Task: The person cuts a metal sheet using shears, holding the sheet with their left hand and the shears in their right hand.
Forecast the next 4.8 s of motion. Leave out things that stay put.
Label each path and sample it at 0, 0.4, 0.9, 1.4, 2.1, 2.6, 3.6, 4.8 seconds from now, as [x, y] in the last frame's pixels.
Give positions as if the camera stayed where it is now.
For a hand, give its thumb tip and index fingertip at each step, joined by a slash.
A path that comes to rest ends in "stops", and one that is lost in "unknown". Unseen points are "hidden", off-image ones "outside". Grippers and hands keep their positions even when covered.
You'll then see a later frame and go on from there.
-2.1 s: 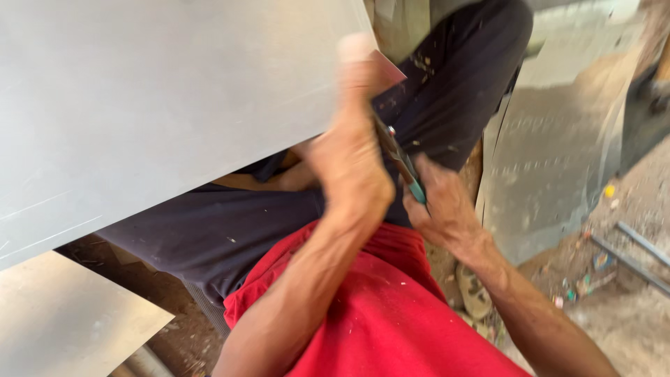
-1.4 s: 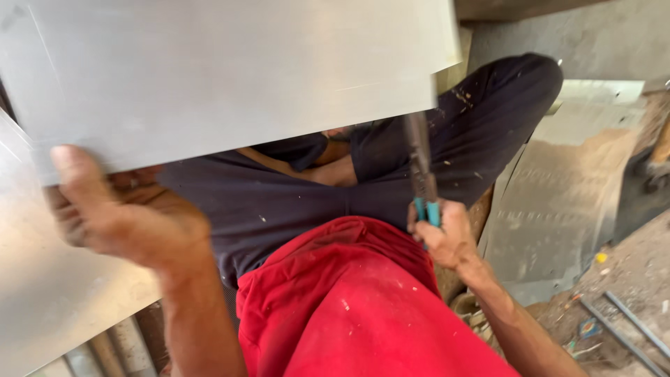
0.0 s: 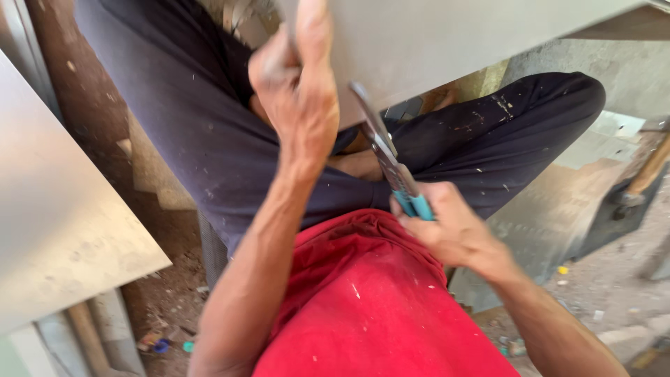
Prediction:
metal shears with teal handles: [389, 157] [463, 163] [453, 144] [444, 147] [424, 73] [405, 62] [370, 107] [438, 138]
plain silver metal sheet: [440, 42] [324, 22] [330, 28] [310, 20] outside outside hidden hidden
left hand: [317, 23]/[320, 79] [450, 75]/[447, 69] [460, 76]/[453, 64] [436, 67]/[416, 51] [264, 43]/outside unknown
right hand: [415, 222]/[407, 217] [442, 223]/[425, 183] [436, 207]/[421, 163] [459, 190]/[465, 180] [424, 175]/[399, 165] [403, 163]/[384, 153] [381, 191]/[352, 150] [424, 204]/[403, 163]

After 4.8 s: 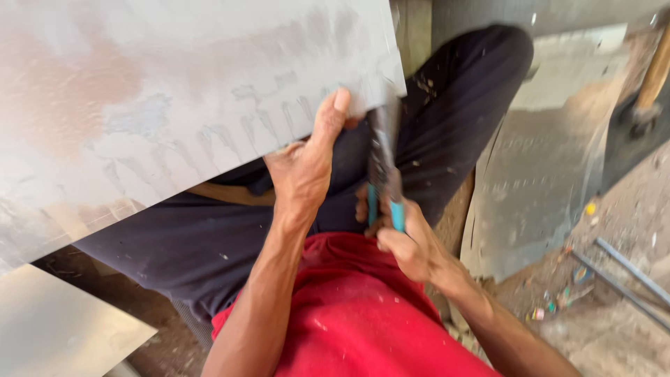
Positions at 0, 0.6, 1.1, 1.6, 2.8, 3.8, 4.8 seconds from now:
metal shears with teal handles: [384, 168] [379, 143] [390, 158] [324, 177] [293, 172] [373, 144] [397, 141]
stained silver metal sheet: [183, 94] [176, 95] [157, 110] [297, 31] [312, 41] [178, 76] [123, 75]
left hand: [340, 96]/[334, 93] [349, 94]/[339, 85] [340, 118]/[301, 93] [162, 173]/[157, 158] [159, 121]/[177, 136] [347, 82]/[342, 73] outside
right hand: [386, 238]/[360, 199] [382, 212]/[375, 205] [397, 215]/[391, 208] [358, 245]/[340, 230] [318, 233]/[318, 231] [365, 221]/[345, 181] [393, 200]/[389, 201]

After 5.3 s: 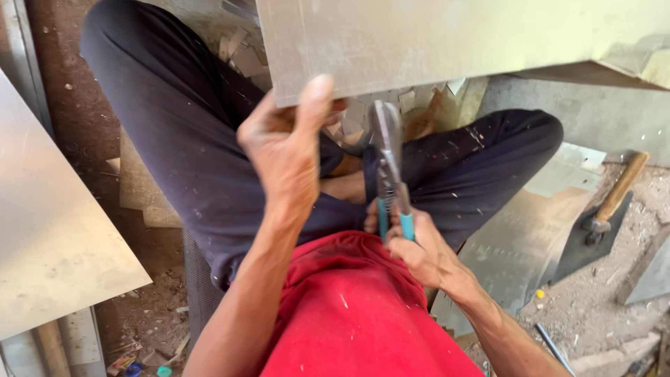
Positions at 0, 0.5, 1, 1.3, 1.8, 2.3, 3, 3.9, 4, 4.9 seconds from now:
metal shears with teal handles: [389, 173] [354, 148] [357, 151] [414, 183] [436, 165] [427, 171] [398, 174] [365, 157] [371, 159] [441, 151]
stained silver metal sheet: [440, 40] [428, 43] [438, 53] [341, 46] [329, 59] [317, 51] [420, 47] [437, 64] [442, 66] [327, 36]
left hand: [320, 93]/[321, 85] [304, 99]/[303, 89] [298, 16]/[295, 61] [342, 67]/[354, 107] [442, 107]/[437, 98] [426, 99]/[408, 95] [268, 97]/[275, 91] [311, 35]/[301, 69] [316, 13]/[304, 62] [449, 94]/[442, 86]
right hand: [399, 243]/[377, 220] [361, 227]/[336, 191] [365, 220]/[358, 217] [423, 246]/[399, 210] [418, 232]/[404, 189] [440, 223]/[440, 219] [407, 240]/[391, 227] [373, 221]/[370, 220] [380, 225]/[376, 220] [423, 213]/[410, 185]

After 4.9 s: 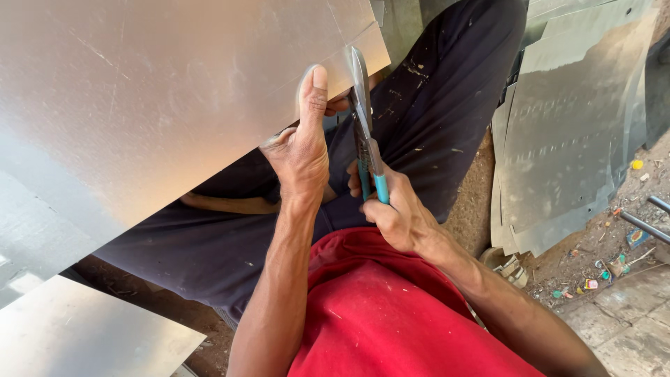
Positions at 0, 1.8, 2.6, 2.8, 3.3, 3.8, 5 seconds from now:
metal shears with teal handles: [365, 131] [339, 142] [297, 171] [289, 167] [299, 166] [397, 161] [439, 162]
stained silver metal sheet: [162, 105] outside hidden hidden hidden hidden hidden
scratched silver metal sheet: hidden hidden [229, 35] [221, 45] [223, 59] [150, 87] [160, 121]
right hand: [372, 207]/[354, 178] [366, 205]/[353, 200] [342, 244]/[309, 219] [329, 239]/[301, 207] [332, 221]/[332, 218] [406, 232]/[382, 191] [431, 216]/[422, 210]

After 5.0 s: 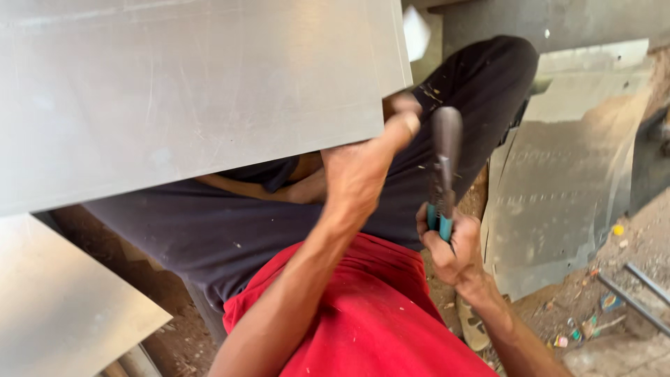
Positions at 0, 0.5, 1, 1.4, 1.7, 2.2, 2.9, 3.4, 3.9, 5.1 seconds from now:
metal shears with teal handles: [444, 178] [382, 181] [341, 168] [349, 166] [360, 166] [402, 145] [400, 136] [407, 142] [353, 155] [294, 160]
scratched silver metal sheet: [194, 89] [314, 51] [304, 55] [302, 59] [321, 64] [214, 75] [218, 66] [196, 70] [264, 17] [267, 47]
left hand: [404, 115]/[391, 99] [168, 156]/[177, 145] [251, 139]/[255, 135] [249, 136]/[252, 139] [222, 61]/[245, 105] [355, 70]/[354, 62] [352, 68]/[344, 62] [283, 108]/[279, 98] [139, 125]/[161, 126] [118, 58]/[160, 109]
right hand: [430, 229]/[422, 222] [401, 239]/[385, 226] [366, 237]/[342, 201] [372, 220]/[369, 217] [390, 219]/[387, 216] [391, 215]/[373, 175] [405, 188]/[405, 185] [417, 194]/[412, 187] [371, 215]/[356, 203] [336, 221]/[327, 214]

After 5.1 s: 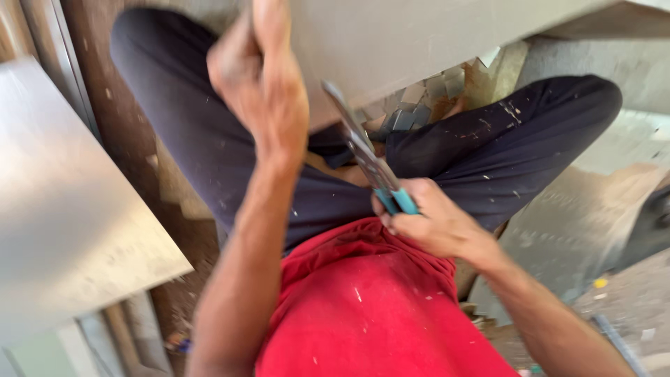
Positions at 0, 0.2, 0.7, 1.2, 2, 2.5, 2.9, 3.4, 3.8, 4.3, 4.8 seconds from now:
metal shears with teal handles: [366, 155] [426, 179] [464, 168] [458, 164] [452, 178] [399, 168] [394, 155] [403, 155] [461, 164] [456, 141] [438, 155]
scratched silver metal sheet: [419, 44] [309, 34] [348, 52] [345, 59] [288, 53] [456, 44] [436, 47] [448, 55] [322, 35] [315, 41] [232, 25]
left hand: [272, 10]/[281, 71] [343, 83]/[345, 129] [464, 111]/[459, 105] [468, 111]/[461, 104] [111, 105]/[135, 76] [340, 109]/[343, 98] [342, 110]/[344, 103] [341, 26]/[339, 74] [450, 82]/[447, 74] [454, 84]/[449, 74] [445, 74]/[415, 59]
right hand: [397, 224]/[384, 214] [442, 240]/[418, 206] [454, 233]/[438, 188] [451, 219]/[439, 215] [447, 233]/[438, 233] [410, 244]/[382, 209] [408, 224]/[388, 201] [426, 225]/[417, 215] [440, 220]/[422, 181] [436, 207]/[425, 190] [452, 207]/[451, 196]

